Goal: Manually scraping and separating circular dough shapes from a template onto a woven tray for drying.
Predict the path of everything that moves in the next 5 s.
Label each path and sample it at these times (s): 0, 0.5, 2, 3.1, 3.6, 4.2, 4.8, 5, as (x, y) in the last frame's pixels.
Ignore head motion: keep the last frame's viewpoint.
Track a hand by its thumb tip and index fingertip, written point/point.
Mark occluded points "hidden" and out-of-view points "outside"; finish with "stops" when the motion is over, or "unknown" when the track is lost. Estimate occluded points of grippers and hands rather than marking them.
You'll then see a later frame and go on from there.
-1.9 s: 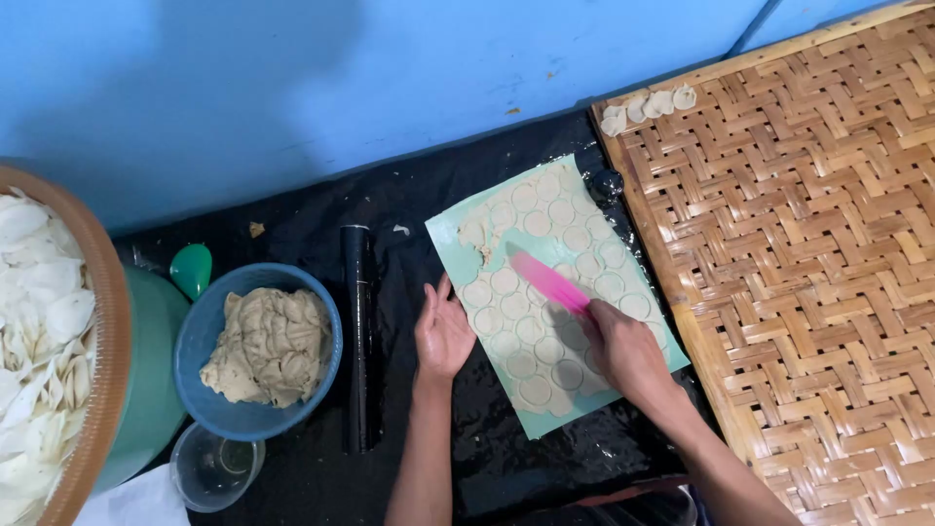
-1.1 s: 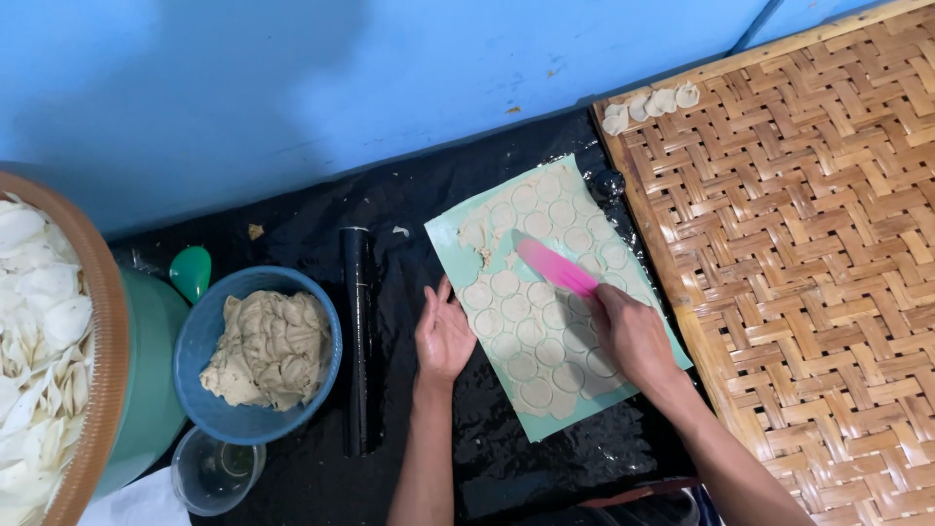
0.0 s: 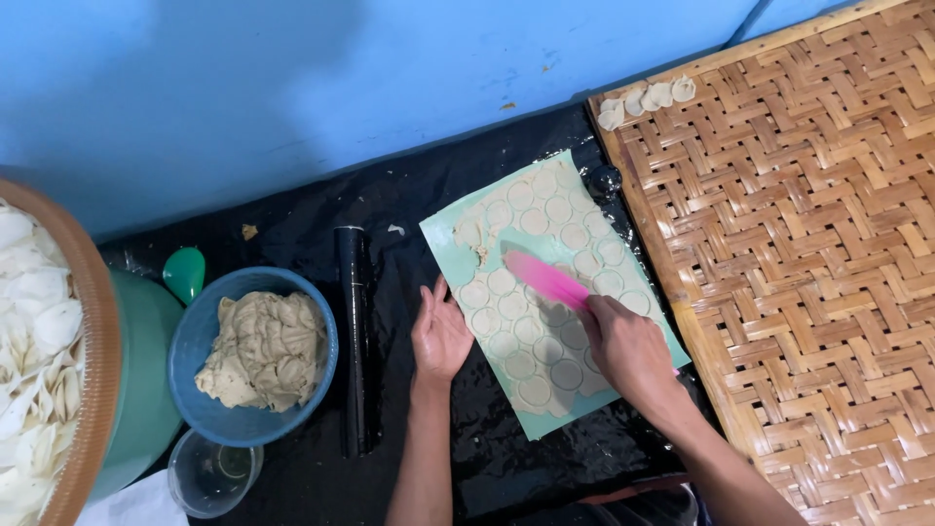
pink plastic spatula: (552, 282) (562, 291) (671, 139) (677, 131) (666, 134) (532, 292) (523, 273) (539, 267)
dough circle: (501, 281) (501, 281) (634, 112) (634, 108) (628, 118) (619, 123) stops
right hand: (582, 313)/(591, 309) (590, 320)/(601, 326) (684, 167)/(689, 178) (693, 169)/(698, 167) (660, 186)/(688, 167) (569, 331)/(569, 313) (561, 309)/(558, 291) (569, 309)/(570, 294)

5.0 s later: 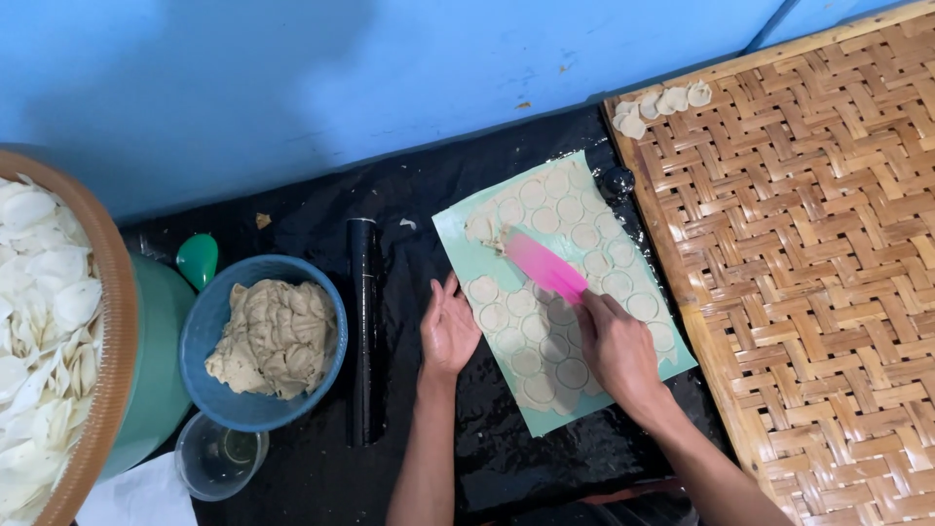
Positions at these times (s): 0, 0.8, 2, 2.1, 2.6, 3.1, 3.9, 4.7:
pink plastic spatula: (549, 267) (540, 313) (562, 271) (561, 271) (534, 293) (537, 297) (700, 141) (684, 158)
dough circle: (484, 289) (484, 289) (484, 289) (484, 289) (484, 289) (497, 281) (667, 112) (648, 122)
right hand: (578, 311)/(579, 296) (577, 347)/(580, 335) (593, 307)/(594, 302) (595, 309)/(597, 299) (569, 321)/(571, 315) (573, 328)/(564, 330) (717, 183)/(722, 179) (694, 216)/(704, 205)

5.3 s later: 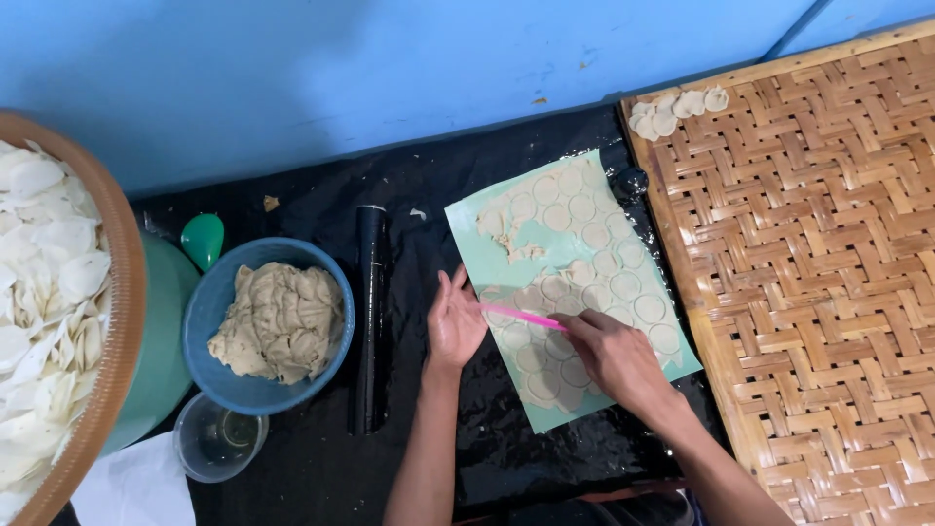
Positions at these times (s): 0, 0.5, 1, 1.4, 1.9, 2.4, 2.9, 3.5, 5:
pink plastic spatula: (526, 317) (561, 266) (566, 314) (557, 321) (550, 324) (551, 316) (605, 256) (720, 141) (590, 281)
green template sheet with dough: (570, 291) (570, 291) (570, 291) (570, 291) (570, 291) (570, 291) (570, 291) (570, 291) (571, 262)
dough circle: (501, 314) (501, 314) (501, 314) (501, 314) (501, 314) (506, 304) (568, 231) (696, 110) (707, 108)
left hand: (438, 272)/(481, 252) (445, 274)/(482, 254) (466, 275)/(483, 251) (463, 275)/(482, 253) (457, 273)/(482, 252) (458, 274)/(483, 254) (455, 274)/(485, 255) (458, 275)/(482, 253) (482, 244)/(492, 223)
right hand: (570, 338)/(555, 312) (596, 308)/(598, 292) (603, 356)/(609, 338) (596, 356)/(601, 340) (590, 355)/(592, 340) (588, 355)/(579, 348) (638, 309)/(622, 302) (728, 181)/(728, 182) (616, 326)/(621, 307)

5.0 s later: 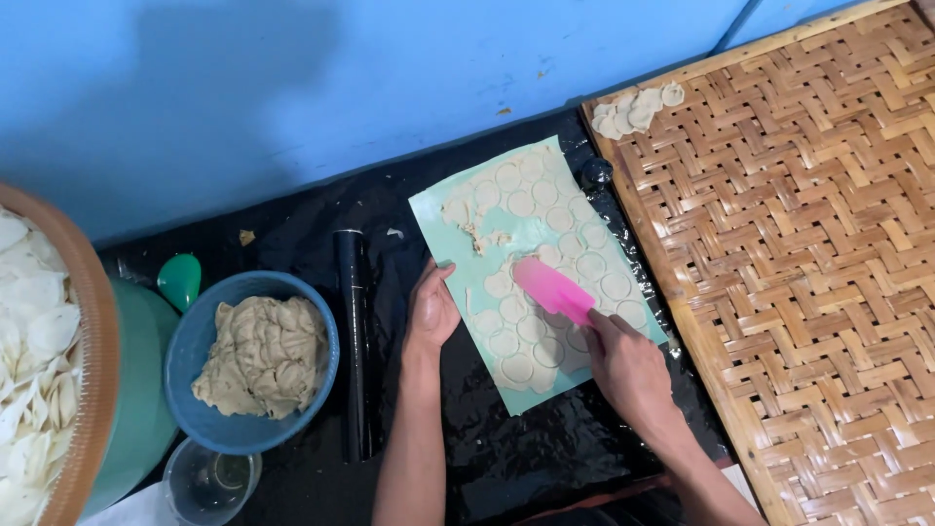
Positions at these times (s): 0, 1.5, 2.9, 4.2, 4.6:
pink plastic spatula: (555, 291) (552, 292) (712, 136) (707, 125) (719, 129)
dough circle: (498, 285) (498, 285) (692, 98) (681, 98) (666, 113)
right hand: (585, 332)/(588, 312) (581, 326)/(587, 313) (723, 176)/(735, 171) (721, 166)/(726, 160) (739, 179)/(745, 154)

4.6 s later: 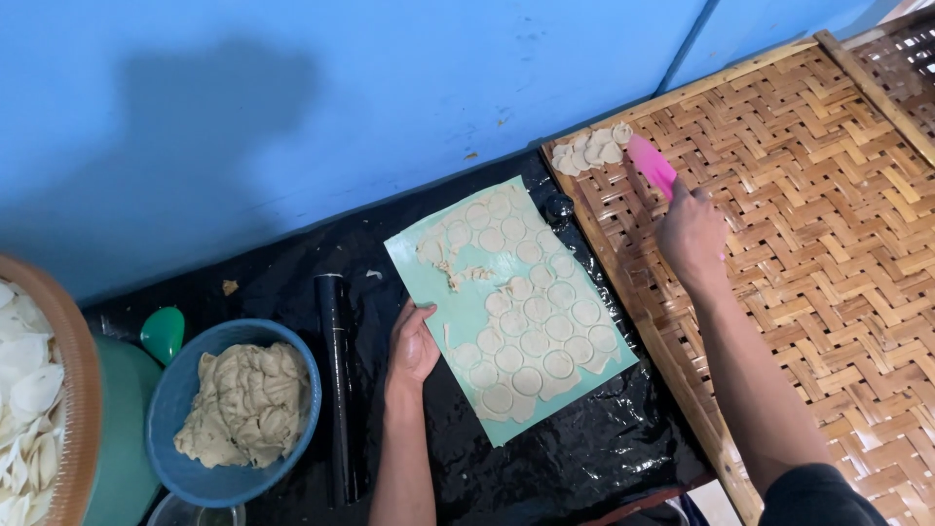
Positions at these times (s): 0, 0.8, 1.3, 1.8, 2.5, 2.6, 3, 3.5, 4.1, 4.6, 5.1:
pink plastic spatula: (653, 167) (528, 340) (522, 343) (515, 347) (646, 192) (655, 179) (659, 170) (673, 164) (500, 350) (488, 350) (492, 344)
green template sheet with dough: (510, 307) (497, 307) (497, 308) (497, 308) (505, 315) (504, 315) (507, 317) (505, 309) (479, 295) stops
dough circle: (489, 340) (489, 340) (489, 340) (470, 342) (622, 162) (630, 152) (626, 144) (611, 145) stops
dough circle: (466, 355) (466, 355) (466, 355) (466, 355) (466, 355) (466, 355) (466, 355) (466, 355) (466, 355) (466, 355) (439, 336)
left hand: (429, 308)/(435, 286) (414, 308)/(416, 282) (414, 309)/(417, 281) (414, 309)/(417, 282) (426, 307)/(431, 282) (425, 306)/(430, 281) (425, 308)/(429, 281) (430, 312)/(433, 287) (405, 304)/(410, 283) stops
right hand: (675, 209)/(678, 187) (568, 377)/(568, 358) (560, 374)/(560, 357) (556, 377)/(553, 366) (659, 236)/(653, 232) (665, 215)/(667, 210) (666, 201)/(669, 199) (678, 207)/(695, 197) (540, 382)/(540, 365) (524, 375)/(524, 364) (527, 376)/(521, 366)

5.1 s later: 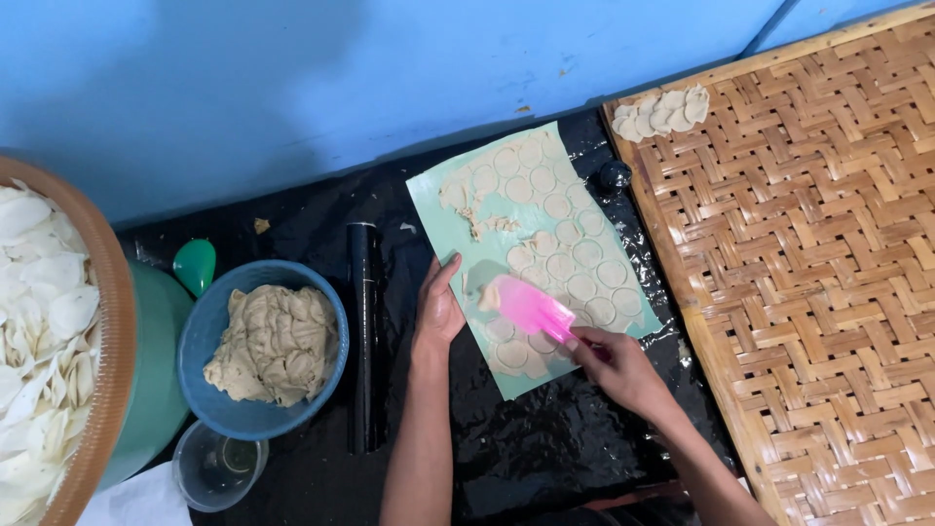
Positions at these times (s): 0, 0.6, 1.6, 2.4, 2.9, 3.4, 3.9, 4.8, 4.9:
pink plastic spatula: (536, 310) (747, 158) (769, 103) (729, 134) (591, 284) (581, 287) (585, 278) (755, 130) (762, 124)
dough circle: (491, 297) (723, 124) (733, 83) (720, 85) stops
dough circle: (536, 276) (536, 276) (536, 276) (536, 276) (536, 276) (536, 276) (542, 256) (718, 101) (720, 100)
right hand: (570, 347)/(563, 336) (753, 204)/(763, 198) (776, 136)/(782, 141) (740, 184)/(749, 184) (624, 327)/(628, 313) (609, 325)/(614, 315) (623, 323)/(618, 308) (761, 165)/(770, 162) (768, 161)/(774, 159)

